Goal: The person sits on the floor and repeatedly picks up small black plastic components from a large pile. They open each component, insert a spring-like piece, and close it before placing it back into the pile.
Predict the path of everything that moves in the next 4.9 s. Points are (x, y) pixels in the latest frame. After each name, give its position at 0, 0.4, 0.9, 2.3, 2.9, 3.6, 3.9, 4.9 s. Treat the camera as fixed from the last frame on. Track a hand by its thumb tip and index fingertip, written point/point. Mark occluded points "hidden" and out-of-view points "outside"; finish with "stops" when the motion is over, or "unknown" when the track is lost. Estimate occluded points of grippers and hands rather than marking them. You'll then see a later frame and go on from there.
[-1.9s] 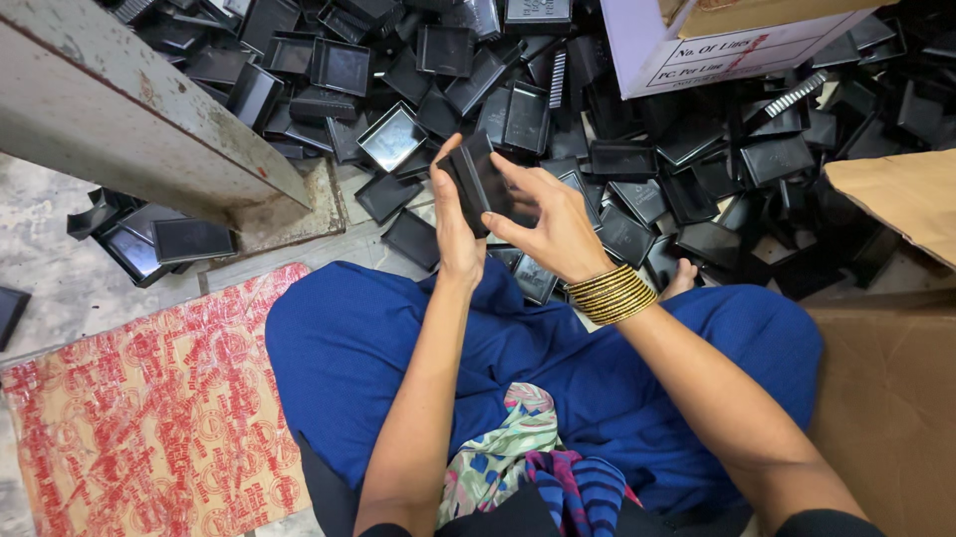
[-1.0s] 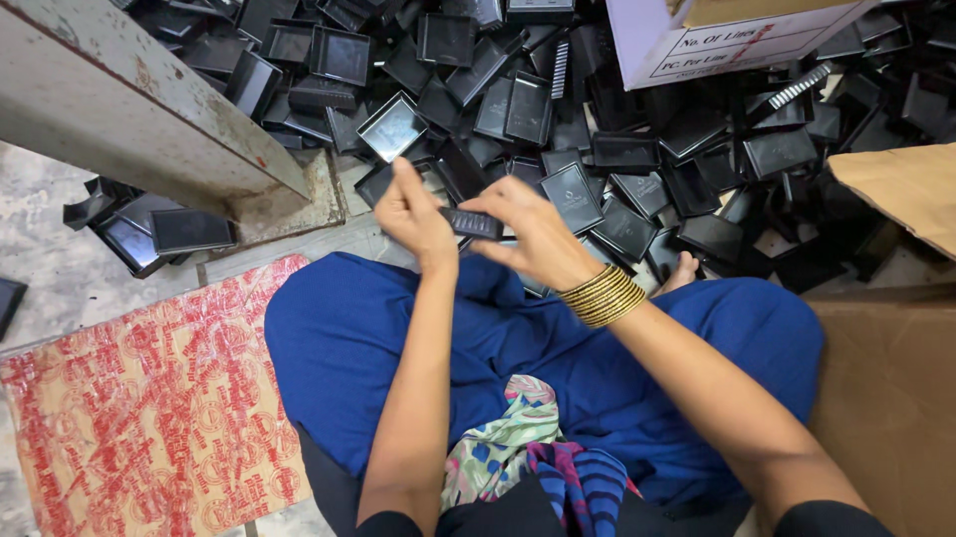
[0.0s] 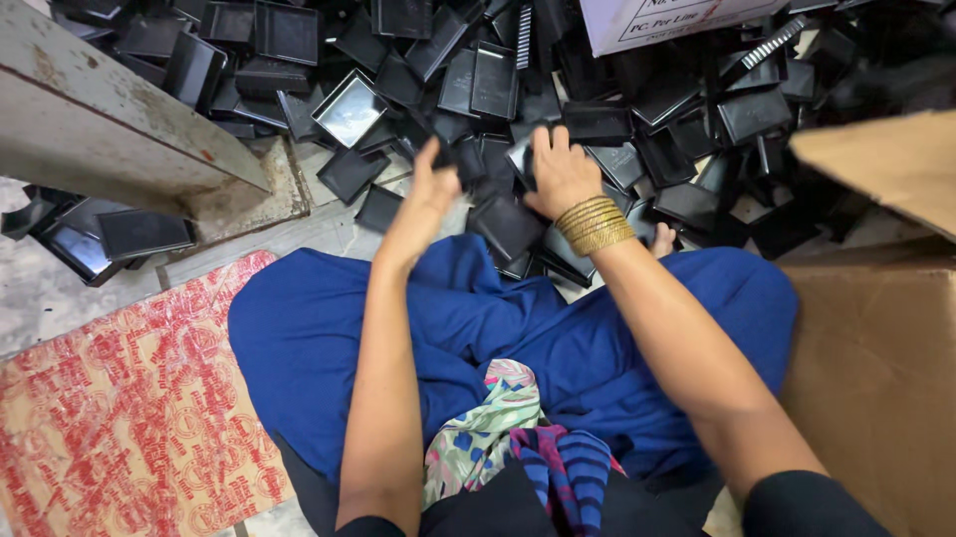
black plastic tray: (430, 146) (435, 164) (430, 176) (433, 170) (435, 169) (412, 203) hidden hidden
black plastic lid: (535, 161) (477, 145) (454, 176) (446, 151) (447, 161) hidden hidden hidden
left hand: (459, 173)/(438, 130) (415, 152)/(417, 131) (411, 142)/(429, 133) (407, 148)/(431, 129) (400, 156)/(420, 114) (326, 155)/(381, 189) (463, 201)/(447, 205) (508, 256)/(476, 233)
right hand: (526, 199)/(539, 136) (501, 146)/(485, 128) (474, 177)/(454, 167) (458, 192)/(460, 138) (444, 208)/(452, 125) (453, 231)/(465, 205) (625, 45)/(627, 20) (545, 160)/(544, 154)

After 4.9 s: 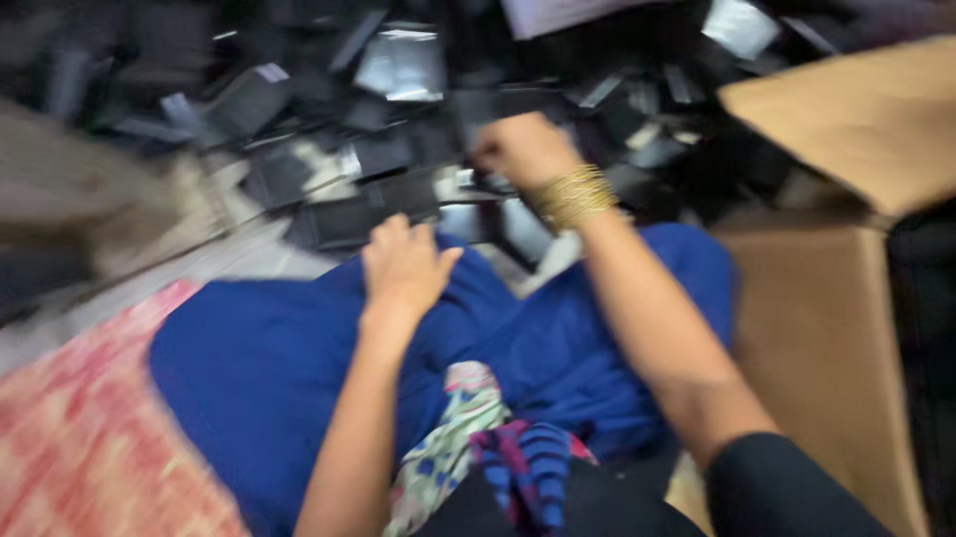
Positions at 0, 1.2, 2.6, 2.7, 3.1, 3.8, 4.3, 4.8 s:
black plastic tray: hidden hidden (363, 189) (371, 187) (373, 177) (370, 178) (372, 209) outside
black plastic lid: hidden (474, 95) (416, 176) (400, 180) (386, 154) hidden hidden hidden
left hand: (457, 253)/(422, 233) (384, 157)/(376, 127) (362, 155)/(354, 133) (333, 149)/(352, 133) (322, 155)/(351, 114) (319, 161)/(335, 117) (269, 166)/(325, 190) (219, 178)/(268, 136)
right hand: (483, 151)/(481, 145) (491, 123)/(485, 71) (403, 173)/(413, 139) (398, 209)/(398, 145) (387, 200)/(386, 110) (378, 223)/(364, 132) (385, 239)/(354, 175) (509, 2)/outside

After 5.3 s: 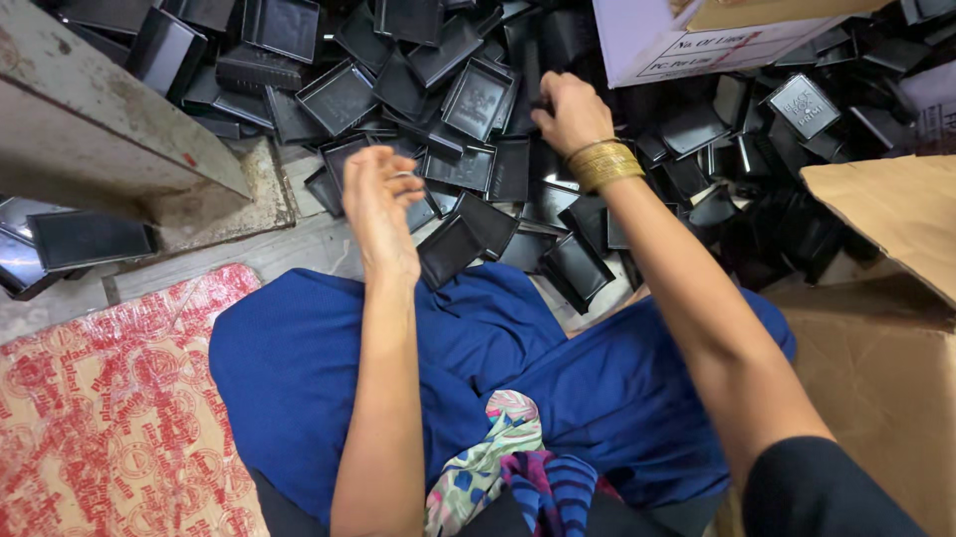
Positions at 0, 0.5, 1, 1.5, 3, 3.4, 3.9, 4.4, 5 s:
black plastic tray: hidden (414, 177) (422, 182) (442, 202) (418, 223) hidden hidden hidden hidden
black plastic lid: hidden hidden (454, 156) (472, 188) hidden hidden hidden hidden hidden
black plastic tray: hidden hidden hidden (482, 101) (482, 101) (482, 101) (476, 92) (383, 177) (409, 190)
left hand: (366, 154)/(386, 147) (372, 156)/(392, 123) (375, 155)/(400, 136) (406, 158)/(424, 121) (331, 169)/(390, 211) (292, 186)/(340, 144) (425, 154)/(369, 120) (327, 153)/(358, 126) (413, 160)/(399, 132)
right hand: (526, 111)/(543, 91) (521, 112)/(541, 73) (473, 172)/(463, 143) (463, 233)/(494, 188) (446, 264)/(454, 233) (644, 46)/(639, 18) (480, 127)/(483, 121) (512, 127)/(513, 118) (445, 170)/(458, 133)

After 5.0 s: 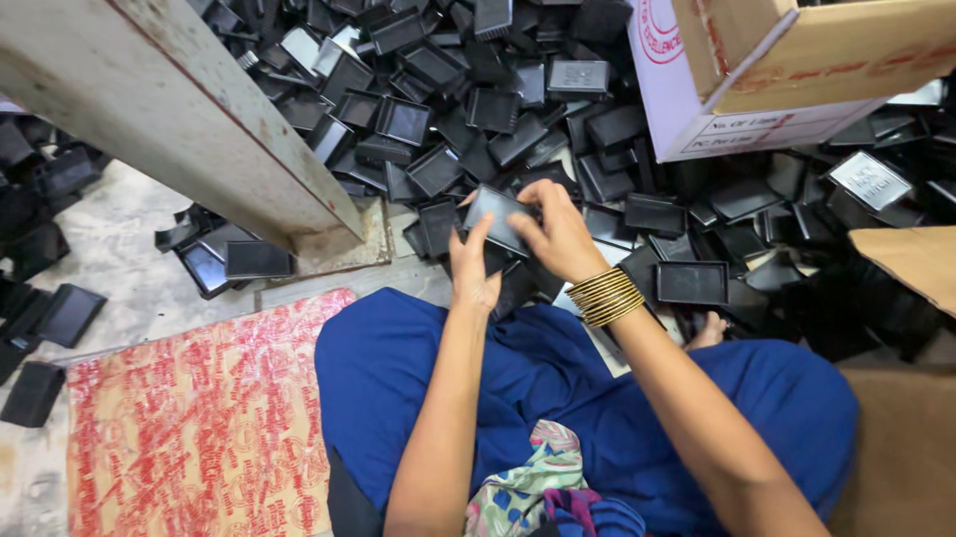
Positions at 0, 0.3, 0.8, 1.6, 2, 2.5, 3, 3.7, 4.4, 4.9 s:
black plastic tray: (481, 239) (476, 236) (471, 227) (464, 260) (718, 64) hidden hidden hidden hidden hidden
black plastic tray: hidden hidden hidden hidden hidden hidden hidden (494, 247) (508, 234) (511, 233)
black plastic lid: hidden hidden hidden hidden hidden hidden hidden (595, 229) (541, 207) (525, 226)
left hand: (486, 215)/(478, 195) (438, 210)/(473, 188) (433, 210)/(458, 185) (400, 216)/(446, 248) (387, 222)/(423, 197) (528, 269)/(509, 249) (491, 237)/(485, 216) (528, 266)/(488, 235) (480, 212)/(504, 189) (482, 215)/(501, 190)
right hand: (510, 223)/(524, 195) (502, 240)/(517, 189) (478, 256)/(488, 195) (477, 288)/(474, 255) (672, 105)/(660, 92) (558, 202)/(564, 188) (582, 247)/(612, 209) (588, 267)/(593, 238) (548, 242)/(567, 189) (513, 258)/(532, 201)

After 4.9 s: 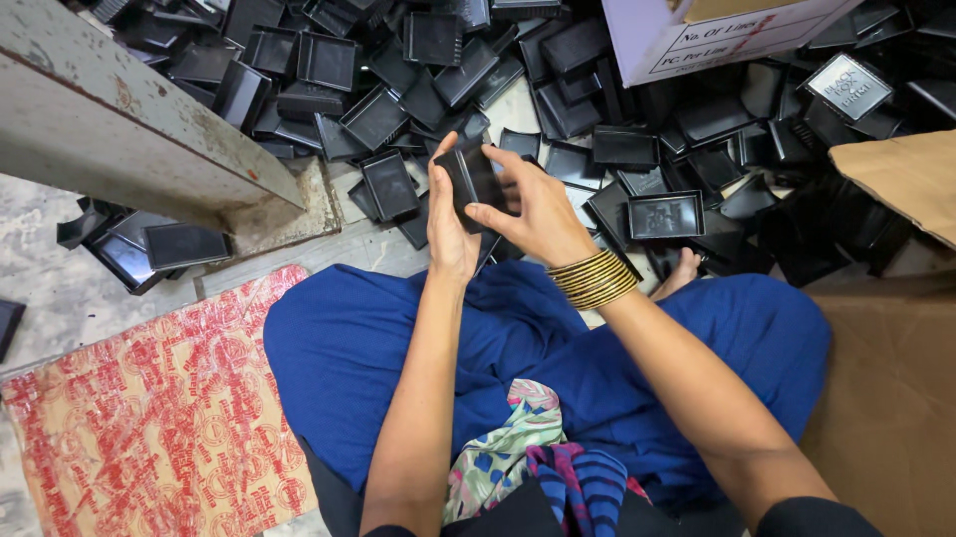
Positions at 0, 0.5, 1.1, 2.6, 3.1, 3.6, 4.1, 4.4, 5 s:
black plastic tray: (466, 186) (467, 178) (427, 221) hidden hidden hidden hidden hidden hidden
black plastic tray: hidden hidden hidden (436, 146) (461, 167) (461, 166) (443, 212) outside hidden
black plastic lid: hidden hidden hidden (518, 116) (470, 157) hidden hidden hidden hidden
left hand: (431, 168)/(451, 136) (423, 177)/(438, 136) (344, 187)/(391, 218) (458, 172)/(412, 136) (422, 159)/(435, 120) (404, 160)/(421, 124) (366, 167)/(416, 201) (346, 182)/(391, 159) (360, 165)/(377, 164)
right hand: (470, 215)/(486, 147) (472, 211)/(483, 144) (459, 256)/(463, 220) (525, 148)/(534, 115) (472, 207)/(480, 142) (475, 199)/(485, 148) (465, 242)/(470, 210) (624, 50)/(648, 33) (583, 78)/(556, 49)

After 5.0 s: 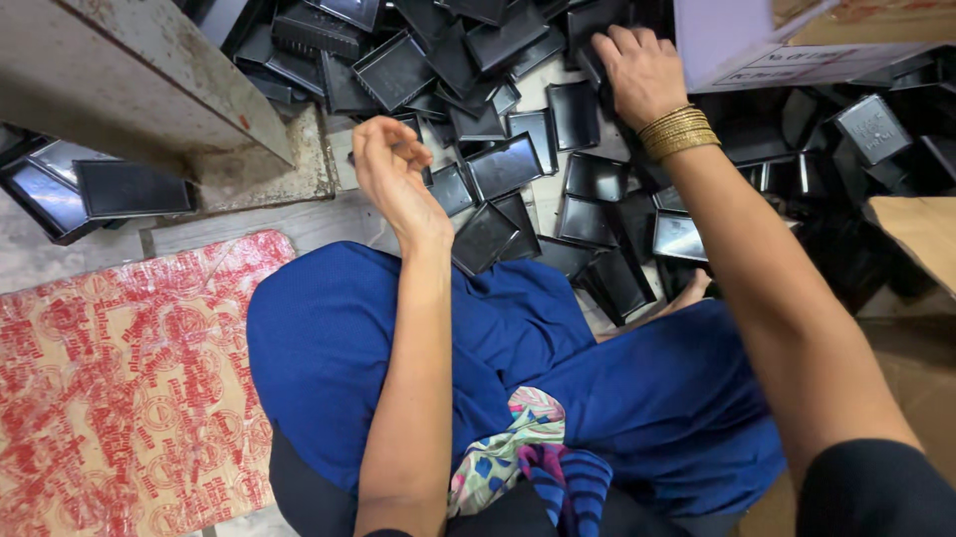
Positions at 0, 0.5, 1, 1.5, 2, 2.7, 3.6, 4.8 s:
black plastic tray: (600, 63) (494, 132) (441, 151) (475, 144) (479, 151) (468, 175) hidden hidden
black plastic lid: hidden hidden hidden (514, 141) (489, 139) hidden hidden hidden
left hand: (373, 127)/(392, 128) (463, 121)/(493, 107) (409, 114)/(424, 100) (490, 136)/(491, 110) (435, 128)/(462, 101) (388, 132)/(422, 131) (366, 131)/(403, 114) (405, 122)/(419, 93)
right hand: (622, 66)/(602, 27) (549, 126)/(554, 112) (558, 151)/(563, 137) (528, 144)/(548, 118) (496, 187)/(515, 125) (486, 210)/(492, 157) (652, 80)/(662, 41) (564, 107)/(554, 110)

